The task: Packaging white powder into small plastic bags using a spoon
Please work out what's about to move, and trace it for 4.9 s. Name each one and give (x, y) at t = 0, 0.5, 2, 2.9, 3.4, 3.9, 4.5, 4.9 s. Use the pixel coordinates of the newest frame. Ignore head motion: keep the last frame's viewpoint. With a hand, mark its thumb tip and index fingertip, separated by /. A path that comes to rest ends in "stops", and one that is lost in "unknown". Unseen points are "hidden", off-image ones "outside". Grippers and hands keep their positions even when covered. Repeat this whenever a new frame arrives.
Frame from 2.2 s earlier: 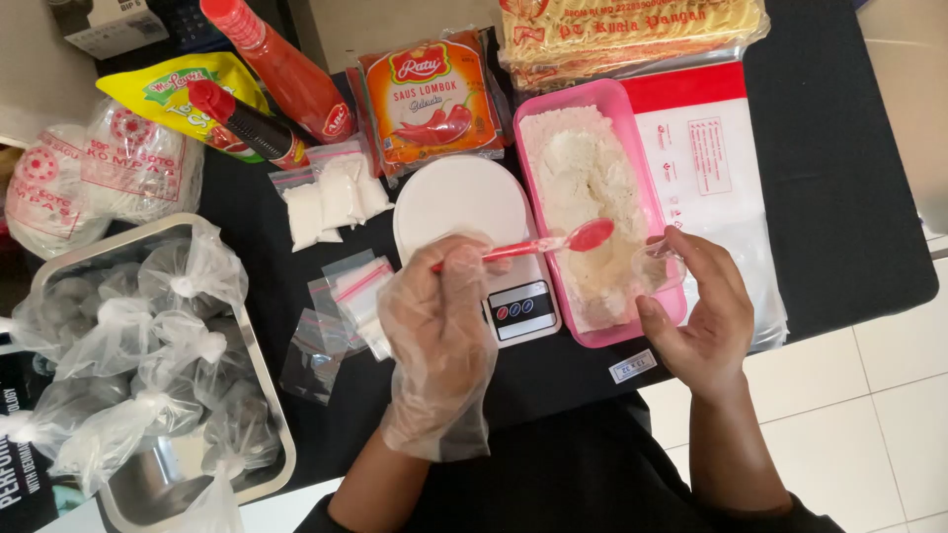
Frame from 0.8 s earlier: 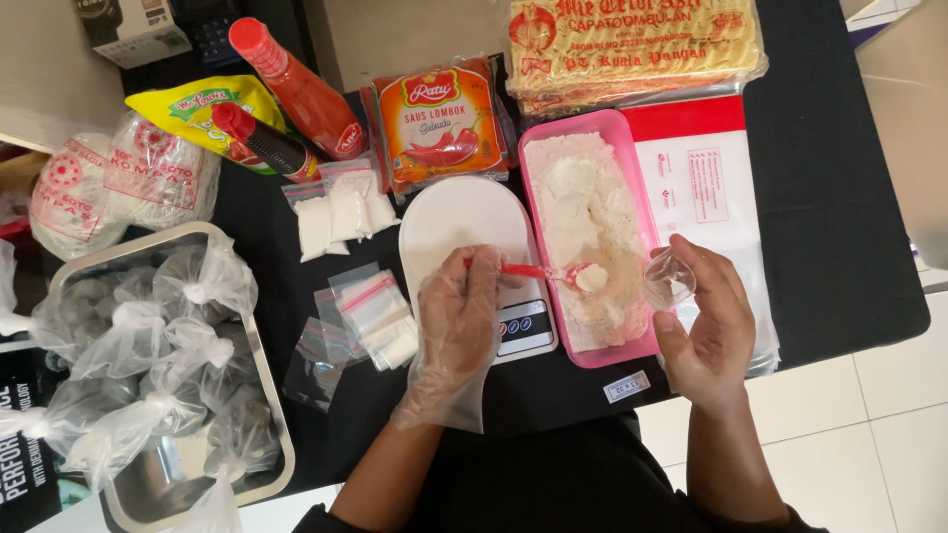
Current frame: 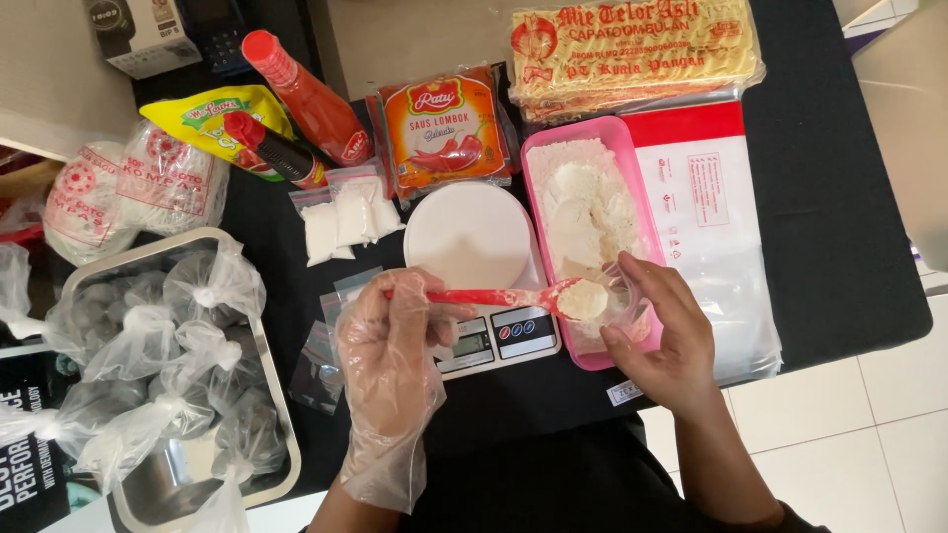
red plastic spoon: (501, 298) (529, 308) (531, 235) (515, 291) (552, 318) (511, 215) (523, 219) (501, 253)
small clear zip bag: (622, 299) (595, 312) (657, 276) (597, 303) (597, 290) (650, 279) (651, 275) (627, 283)
left hand: (404, 278)/(440, 292) (491, 313)/(508, 311) (491, 225)/(508, 224) (480, 294)/(494, 289) (550, 362)/(542, 331) (474, 223)/(487, 217) (477, 210)/(502, 211) (424, 234)/(451, 249)
right hand: (604, 324)/(625, 259) (583, 333)/(595, 275) (644, 301)/(670, 241) (577, 316)/(592, 253) (576, 318)/(604, 247) (618, 305)/(664, 243) (618, 303)/(670, 238) (598, 311)/(638, 247)

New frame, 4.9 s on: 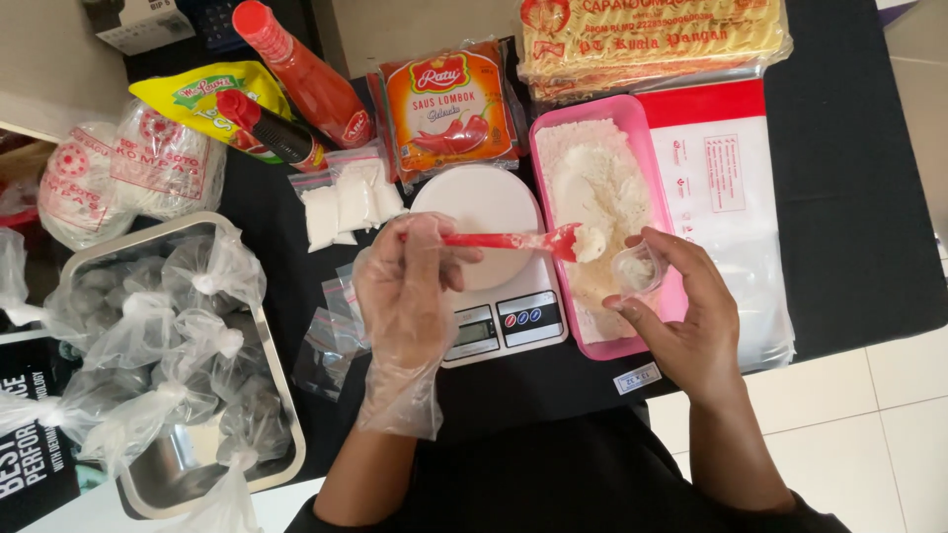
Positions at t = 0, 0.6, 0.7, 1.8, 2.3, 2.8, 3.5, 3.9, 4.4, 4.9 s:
red plastic spoon: (507, 240) (523, 291) (536, 302) (525, 242) (552, 236) (521, 236) (565, 274) (551, 291) (541, 178) (569, 195)
small clear zip bag: (637, 271) (590, 282) (587, 281) (689, 269) (703, 268) (682, 260) (609, 273) (625, 272) (683, 257) (696, 255)
left hand: (425, 219)/(454, 235) (493, 305)/(501, 300) (518, 334)/(520, 318) (501, 242)/(520, 255) (531, 226)/(541, 229) (456, 217)/(480, 229) (505, 299)/(547, 283) (511, 328)/(511, 306) (521, 221)/(520, 191) (554, 219)/(566, 214)
right hand: (606, 299)/(650, 233) (557, 312)/(588, 246) (559, 309)/(591, 243) (647, 294)/(709, 238) (659, 292)/(734, 237) (640, 284)/(700, 226) (578, 293)/(619, 231) (591, 288)/(632, 231) (643, 281)/(704, 224) (658, 277)/(720, 224)

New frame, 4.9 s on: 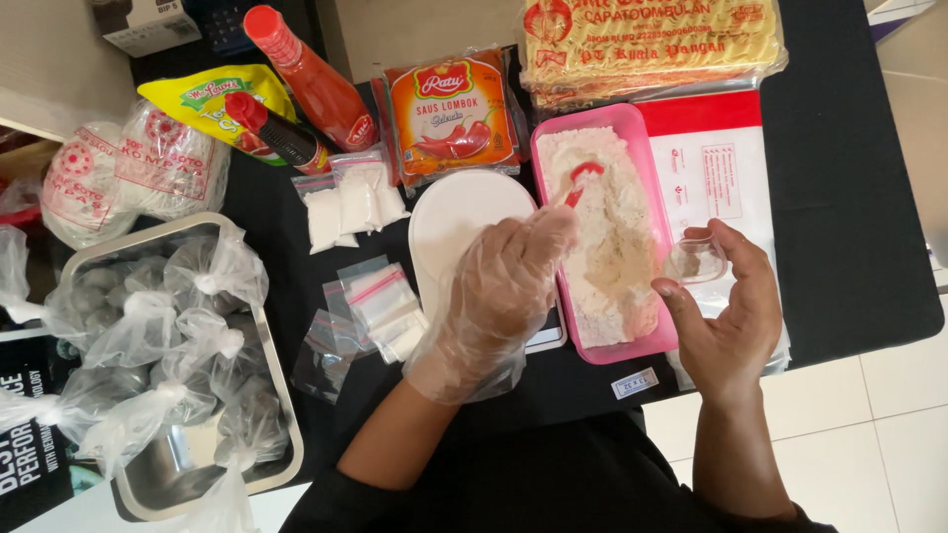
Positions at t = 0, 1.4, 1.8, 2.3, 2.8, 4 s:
red plastic spoon: (570, 200) (533, 220) (539, 232) (525, 230) (549, 249) (561, 275)
small clear zip bag: (695, 261) (658, 259) (655, 257) (650, 257) (623, 265) (683, 265)
left hand: (556, 223)/(567, 219) (484, 210)/(504, 213) (490, 217)/(510, 221) (447, 213)/(470, 224) (503, 232)/(527, 234) (531, 292)/(536, 280)
right hand: (657, 282)/(718, 230) (626, 283)/(675, 225) (621, 279)/(676, 223) (618, 276)/(672, 220) (590, 283)/(634, 223) (654, 283)/(713, 227)

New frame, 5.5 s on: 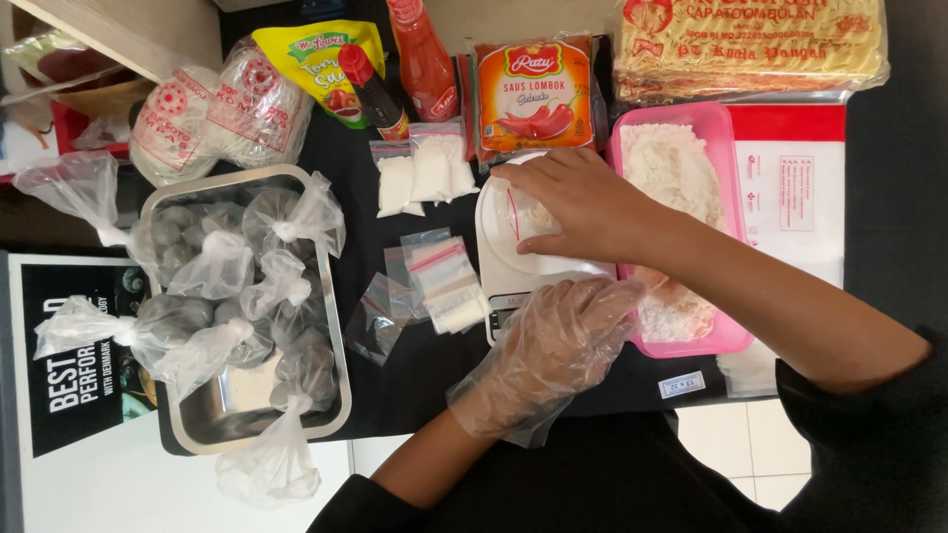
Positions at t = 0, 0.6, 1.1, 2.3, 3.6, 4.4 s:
small clear zip bag: (530, 216) (550, 206) stops
left hand: (629, 317)/(641, 288) (475, 312)/(444, 282) (426, 307)/(400, 281) (426, 298)/(422, 268) (422, 296)/(414, 272) (500, 239)/(495, 225)
right hand: (522, 253)/(501, 174) (752, 272)/(778, 233) (778, 296)/(793, 270) (739, 295)/(759, 270) (734, 295)/(750, 270) (732, 300)/(746, 276)

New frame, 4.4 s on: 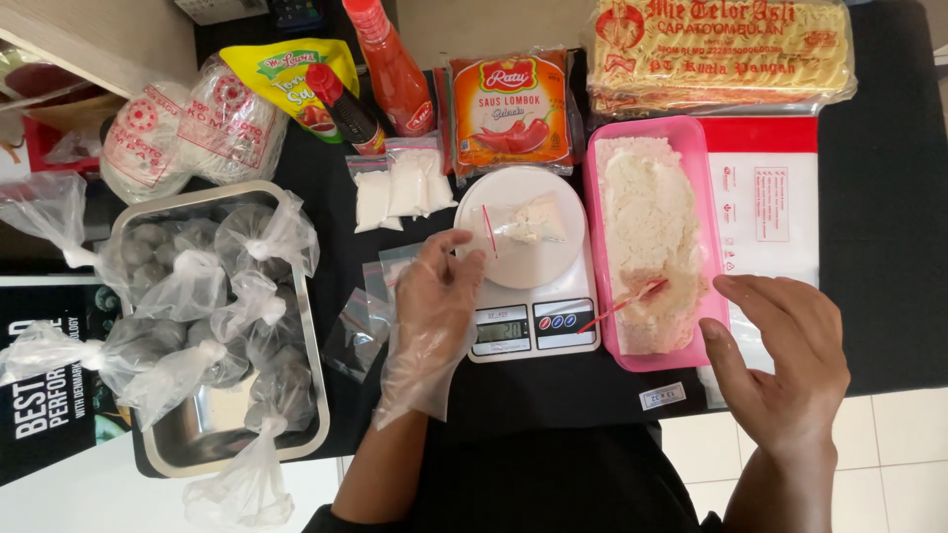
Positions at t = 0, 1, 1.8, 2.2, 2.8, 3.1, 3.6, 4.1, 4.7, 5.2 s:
red plastic spoon: (624, 305) (624, 305) (624, 305) (624, 305) (624, 305) (624, 305) (624, 305) (624, 305) (617, 266) (597, 244)
small clear zip bag: (523, 224) (532, 226) (530, 380) (539, 391) (548, 390) (537, 379) (563, 377) (760, 379) (770, 341) (742, 311)
left hand: (479, 254)/(474, 239) (493, 235)/(497, 247) (526, 384)/(524, 379) (512, 391)/(530, 380) (540, 382)/(557, 372) (542, 379)/(564, 373) (546, 358)/(566, 368) (602, 364)/(594, 285) (609, 305)/(621, 283) (580, 235)/(601, 237)
right hand: (707, 315)/(721, 291) (684, 318)/(697, 294) (505, 394)/(504, 318) (528, 427)/(512, 345) (541, 419)/(533, 348) (542, 401)/(530, 340) (552, 431)/(549, 336) (731, 421)/(769, 337) (725, 364)/(781, 296) (704, 342)/(759, 276)

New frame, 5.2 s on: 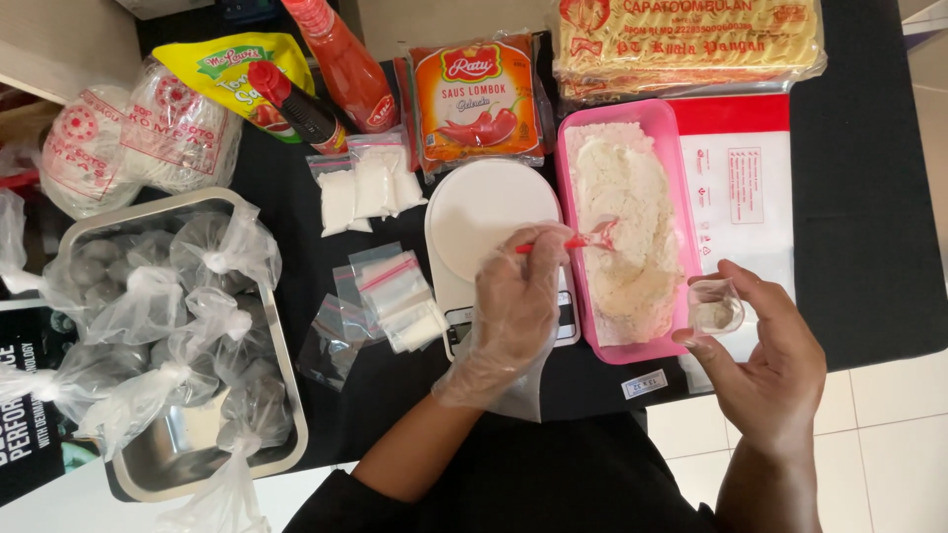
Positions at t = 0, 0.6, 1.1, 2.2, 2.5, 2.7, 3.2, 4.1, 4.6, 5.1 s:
red plastic spoon: (569, 243) (557, 245) (554, 252) (653, 318) (605, 275) (582, 244) (584, 252) (575, 261) stops
small clear zip bag: (715, 306) (716, 294) (701, 292) (662, 298) (675, 284) (722, 291) stops
left hand: (551, 234)/(574, 234) (521, 229)/(545, 231) (503, 230)/(526, 233) (600, 351)/(652, 338) (533, 289)/(565, 289) (555, 245)/(569, 239) (558, 236)/(578, 243) (540, 239)/(562, 247) (540, 246)/(559, 252) (533, 246)/(553, 249)
right hand: (680, 336)/(732, 267) (681, 322)/(732, 257) (670, 317)/(712, 252) (643, 312)/(675, 247) (644, 308)/(693, 247) (683, 310)/(742, 251) (681, 308)/(750, 254) stops

